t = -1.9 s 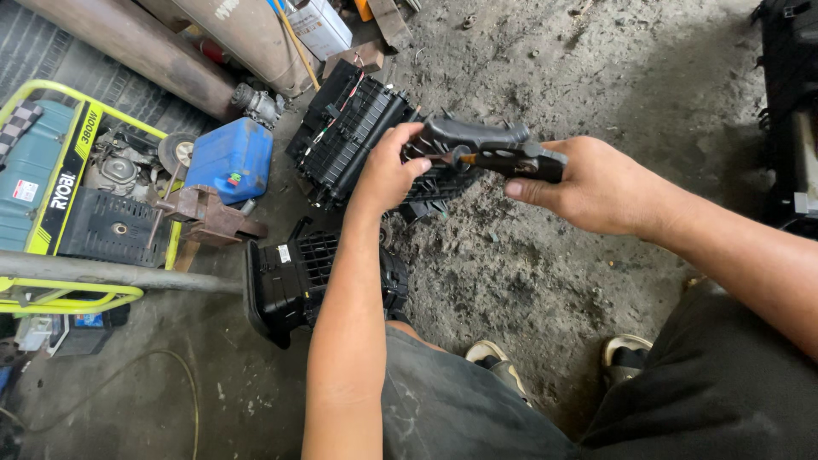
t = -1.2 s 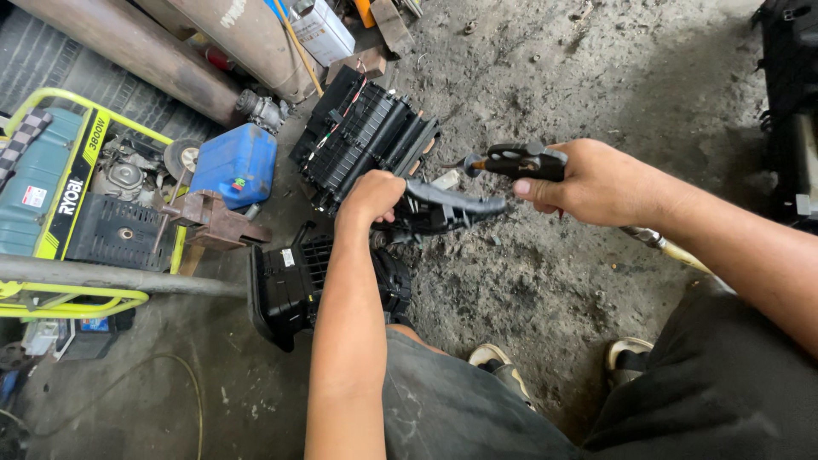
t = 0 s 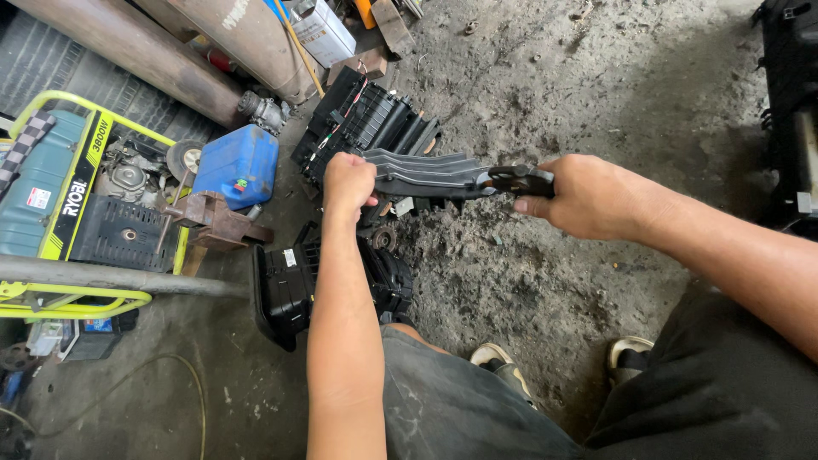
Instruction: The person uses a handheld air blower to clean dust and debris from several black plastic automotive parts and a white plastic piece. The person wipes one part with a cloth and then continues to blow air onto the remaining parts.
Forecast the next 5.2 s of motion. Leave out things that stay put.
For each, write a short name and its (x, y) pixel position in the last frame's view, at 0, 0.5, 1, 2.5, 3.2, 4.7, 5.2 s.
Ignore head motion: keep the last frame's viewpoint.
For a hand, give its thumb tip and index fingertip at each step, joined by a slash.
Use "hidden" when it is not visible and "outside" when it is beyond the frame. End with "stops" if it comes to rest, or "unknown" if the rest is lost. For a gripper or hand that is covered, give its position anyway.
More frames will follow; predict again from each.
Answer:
black air blow gun: (518, 181) (540, 165) (501, 180) (501, 174) (525, 191) (532, 132) (525, 136)
black ribbed plastic cover with dividers: (424, 175) (421, 171) (453, 151) (478, 127) (464, 125) (468, 131) (461, 129)
left hand: (369, 170)/(370, 168) (359, 174)/(357, 166) (393, 152)/(387, 136) (400, 135)/(396, 114) (386, 131)/(381, 113) (398, 134)/(395, 113) (395, 132)/(392, 111)
right hand: (518, 209)/(547, 208) (538, 192)/(579, 201) (496, 214)/(520, 206) (495, 209)/(520, 192) (525, 215)/(565, 217) (522, 166)/(545, 159) (520, 170)/(538, 161)

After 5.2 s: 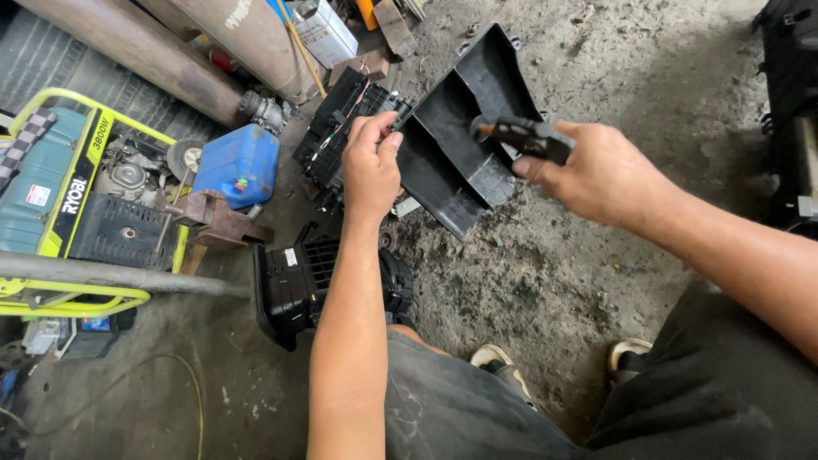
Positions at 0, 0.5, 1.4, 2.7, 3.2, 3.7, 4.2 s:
black air blow gun: (527, 138) (541, 145) (546, 163) (564, 93) (552, 124) (568, 108) (555, 133)
left hand: (396, 134)/(393, 114) (386, 131)/(382, 112) (385, 132)/(380, 113) (392, 135)/(390, 115) (388, 135)/(385, 114) (381, 134)/(377, 115) (379, 134)/(375, 115)
right hand: (521, 172)/(539, 163) (533, 169)/(566, 175) (541, 185)/(582, 198) (550, 129)/(577, 138) (540, 149)/(560, 149) (556, 134)/(582, 140) (546, 157)/(577, 172)

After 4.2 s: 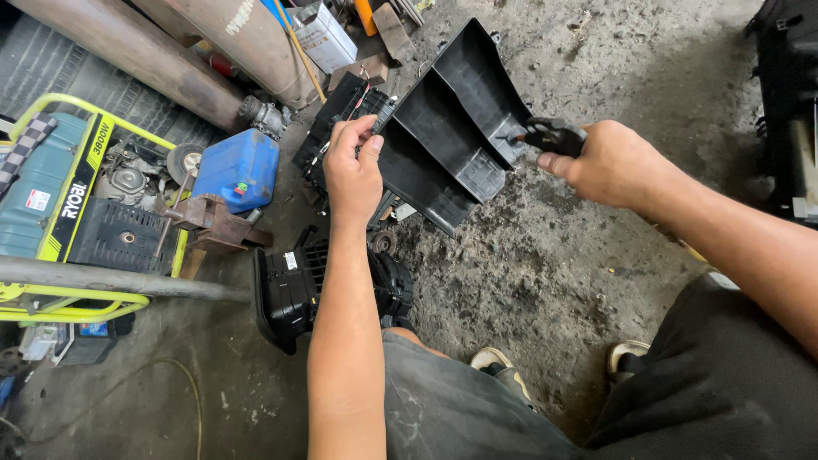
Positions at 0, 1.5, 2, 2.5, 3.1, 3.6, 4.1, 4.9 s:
black air blow gun: (551, 137) (570, 130) (562, 102) (546, 154) (588, 65) (568, 100) (540, 83) (565, 132)
black ribbed plastic cover with dividers: (452, 128) (447, 123) (463, 137) (437, 129) (612, 39) (743, 126) (789, 138) (789, 138)
long white plastic piece: (404, 211) (404, 211) (404, 211) (404, 211) (404, 211) (404, 211) (404, 211) (420, 205)
left hand: (378, 138)/(374, 119) (373, 136)/(368, 117) (390, 138)/(387, 120) (361, 136)/(355, 125) (577, 78)/(579, 75) (814, 246)/outside (537, 170)/(545, 157) (424, 205)/(422, 195)
right hand: (542, 160)/(573, 175) (561, 159)/(608, 171) (550, 139)/(572, 132) (529, 185)/(564, 182) (580, 106)/(605, 96) (551, 131)/(575, 107) (538, 160)/(550, 161) (557, 151)/(575, 153)

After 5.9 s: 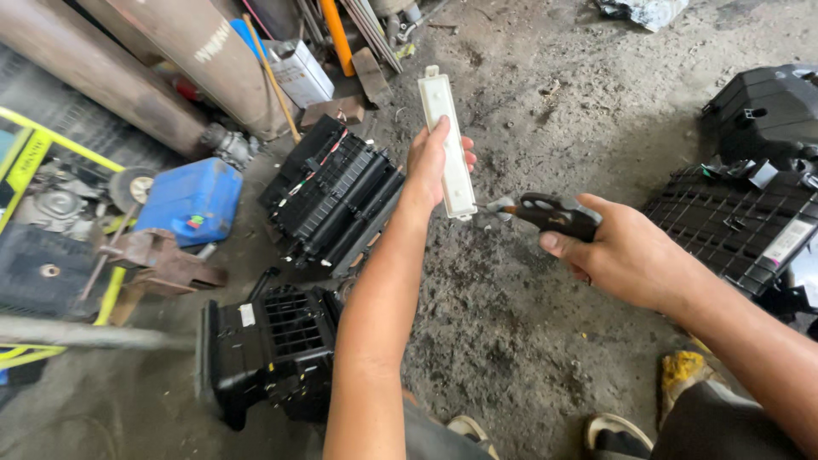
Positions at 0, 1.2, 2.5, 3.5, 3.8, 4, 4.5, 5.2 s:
black air blow gun: (553, 216) (557, 224) (563, 219) (583, 206) (585, 204) (580, 211) (537, 254) (512, 297)
long white plastic piece: (447, 143) (443, 191) (448, 202) (430, 209) (436, 212) (451, 218) (443, 210) (430, 205)
left hand: (443, 117)/(455, 124) (429, 159)/(455, 162) (426, 169)/(462, 168) (420, 167)/(452, 161) (431, 172)/(463, 164) (442, 175)/(480, 174) (430, 168)/(469, 170) (411, 161)/(454, 160)
right hand: (542, 244)/(583, 209) (537, 261)/(581, 226) (544, 260)/(586, 234) (556, 244)/(583, 226) (561, 239)/(588, 222) (552, 246)/(586, 232) (521, 293)/(549, 262) (507, 336)/(527, 302)

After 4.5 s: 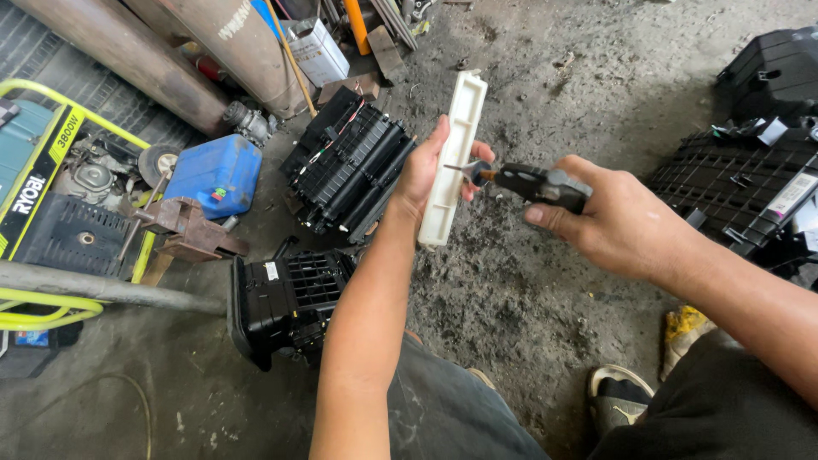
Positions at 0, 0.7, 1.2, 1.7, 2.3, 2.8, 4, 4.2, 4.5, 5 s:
black air blow gun: (539, 185) (516, 228) (511, 241) (524, 220) (540, 202) (561, 173) (553, 179) (545, 190) (531, 210) (520, 227)
long white plastic piece: (452, 158) (440, 155) (434, 154) (435, 155) (440, 156) (447, 159) stops
left hand: (440, 120)/(476, 124) (422, 115)/(462, 116) (417, 113)/(457, 111) (416, 114)/(458, 114) (428, 115)/(467, 120) (435, 118)/(472, 122) stops
right hand: (525, 219)/(550, 195) (512, 259)/(530, 234) (511, 272)/(526, 238) (514, 250)/(538, 224) (531, 232)/(561, 224) (546, 205)/(578, 194) (537, 211)/(567, 196) (530, 225)/(558, 204) (517, 240)/(546, 228) (511, 257)/(536, 231)

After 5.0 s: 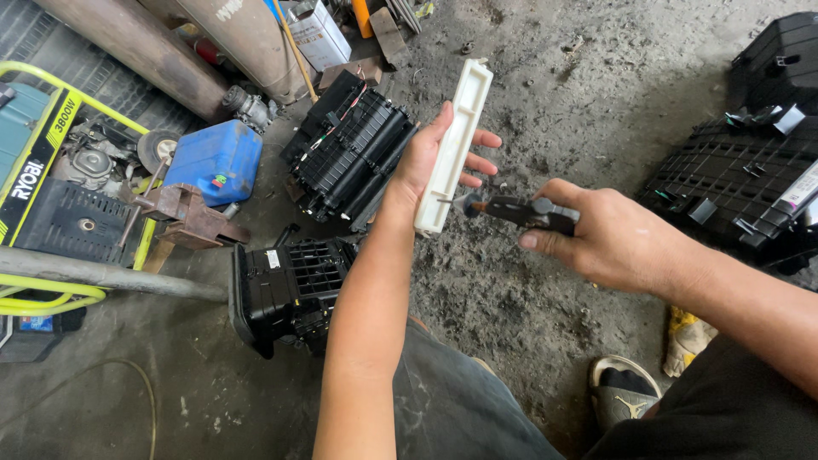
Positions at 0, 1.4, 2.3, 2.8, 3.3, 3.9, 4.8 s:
black air blow gun: (528, 215) (550, 182) (594, 134) (555, 176) (551, 185) (591, 143) (533, 213)
long white plastic piece: (454, 146) (454, 146) (460, 153) (471, 148) (436, 141) (454, 157) (429, 148)
left hand: (444, 102)/(482, 106) (447, 103)/(482, 106) (456, 110)/(490, 112) (464, 116)/(481, 113) (431, 97)/(445, 81) (472, 119)/(487, 108) (406, 92)/(444, 88)
right hand: (518, 246)/(544, 219) (537, 215)/(574, 205) (570, 166)/(615, 146) (540, 211)/(571, 180) (543, 219)/(572, 201) (567, 178)/(607, 153) (520, 241)/(554, 218)

